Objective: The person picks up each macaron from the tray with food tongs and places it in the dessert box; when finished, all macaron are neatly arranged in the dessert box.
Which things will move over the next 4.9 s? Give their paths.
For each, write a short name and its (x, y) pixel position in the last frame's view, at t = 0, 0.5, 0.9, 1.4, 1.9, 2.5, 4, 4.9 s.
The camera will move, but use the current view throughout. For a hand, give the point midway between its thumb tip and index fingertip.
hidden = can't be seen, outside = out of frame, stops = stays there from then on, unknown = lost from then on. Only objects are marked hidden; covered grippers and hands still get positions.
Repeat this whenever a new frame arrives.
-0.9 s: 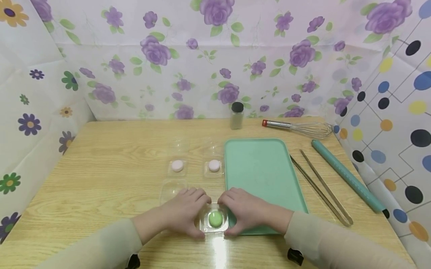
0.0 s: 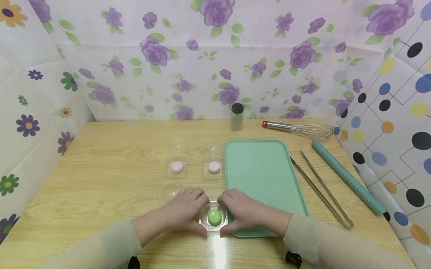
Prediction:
left hand: (205, 216) (206, 213) (207, 179) (204, 152) (206, 145) stops
right hand: (217, 214) (217, 213) (222, 172) (224, 148) (219, 144) (220, 142) (219, 147) (219, 142)

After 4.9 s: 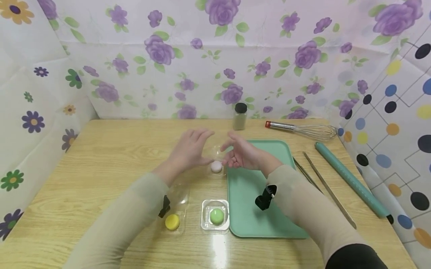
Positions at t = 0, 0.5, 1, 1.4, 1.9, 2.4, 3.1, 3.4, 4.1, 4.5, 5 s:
clear plastic dessert box lid: (217, 150) (217, 151) (217, 155) (217, 162) (216, 164) stops
left hand: (211, 146) (212, 143) (212, 153) (210, 160) (209, 164) (209, 169) (205, 159) (186, 151) (173, 147) (175, 146) (175, 143)
right hand: (222, 142) (221, 147) (219, 155) (219, 162) (218, 165) (218, 165) (217, 159) (207, 152) (190, 147) (186, 146) (189, 143)

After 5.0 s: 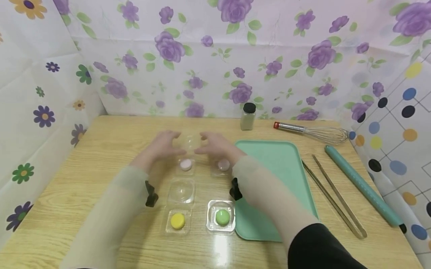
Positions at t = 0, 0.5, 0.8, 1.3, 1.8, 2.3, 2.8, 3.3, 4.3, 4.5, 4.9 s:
clear plastic dessert box lid: (190, 143) (195, 145) (195, 146) (197, 148) (193, 148) (193, 149) (191, 150) (191, 144) (185, 153) (184, 158) (183, 161)
left hand: (182, 142) (186, 149) (187, 150) (190, 146) (188, 143) (188, 143) (186, 145) (183, 135) (180, 151) (178, 155) (177, 159)
right hand: (196, 142) (202, 143) (201, 143) (201, 145) (198, 140) (200, 133) (195, 138) (199, 134) (186, 154) (183, 157) (183, 161)

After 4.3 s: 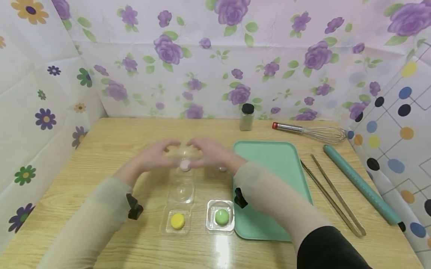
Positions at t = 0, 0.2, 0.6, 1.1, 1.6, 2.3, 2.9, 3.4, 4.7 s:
clear plastic dessert box lid: (185, 154) (183, 159) (183, 162) (185, 163) stops
clear plastic dessert box lid: (181, 192) (181, 192) (181, 192) (181, 192) (181, 192) (181, 192) (181, 192) (180, 191) (180, 179)
left hand: (180, 152) (178, 156) (176, 160) (179, 161) (179, 162) (178, 161) (172, 177) (170, 186) (176, 176)
right hand: (185, 154) (183, 158) (182, 161) (184, 164) (187, 162) (193, 157) (192, 176) (189, 187) (187, 174)

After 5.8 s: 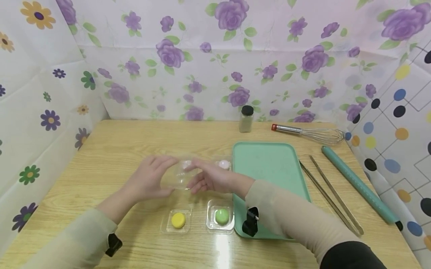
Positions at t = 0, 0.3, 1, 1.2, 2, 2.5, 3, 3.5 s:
clear plastic dessert box lid: (181, 176) (181, 175) (184, 170) (181, 173) (179, 200) (177, 214) (177, 218) (177, 213)
left hand: (174, 174) (175, 175) (175, 168) (176, 174) (174, 197) (171, 211) stops
right hand: (186, 166) (185, 167) (187, 169) (186, 174) (184, 196) (182, 209) (182, 215) (181, 213)

